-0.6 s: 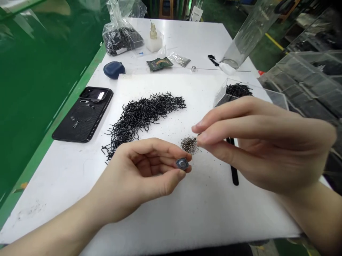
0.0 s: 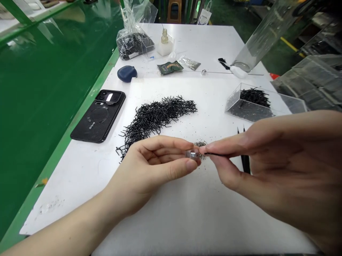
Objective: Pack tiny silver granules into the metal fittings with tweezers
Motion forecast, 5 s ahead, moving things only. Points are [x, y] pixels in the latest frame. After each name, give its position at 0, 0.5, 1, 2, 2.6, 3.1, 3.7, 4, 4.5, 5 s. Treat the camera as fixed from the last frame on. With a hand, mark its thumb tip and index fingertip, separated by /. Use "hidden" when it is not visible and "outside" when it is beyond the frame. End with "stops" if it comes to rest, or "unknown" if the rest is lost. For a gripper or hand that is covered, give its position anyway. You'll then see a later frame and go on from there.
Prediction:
small silver metal fitting: [193, 154] [193, 154] [192, 155] [194, 163] [194, 163] [187, 152] [202, 188] stops
thin bent black tube piece: [212, 154] [203, 155] [203, 157] [206, 164] [208, 162] [226, 138] [223, 138] [222, 140] [219, 144] [229, 120]
left hand: [209, 175]/[194, 150] [207, 174]/[193, 149] [207, 174]/[192, 148] [216, 182]/[192, 158] [215, 183]/[191, 157] [206, 164]/[195, 145] [206, 190]/[206, 200] [195, 172]/[219, 149] [181, 164]/[238, 150] [179, 160]/[203, 122]
right hand: [204, 159]/[219, 156] [203, 160]/[231, 160] [204, 159]/[218, 161] [177, 197]/[201, 154] [206, 162]/[221, 168] [215, 142]/[247, 132] [212, 140]/[237, 130] [214, 141]/[236, 130] [211, 146]/[231, 146] [222, 121]/[241, 119]

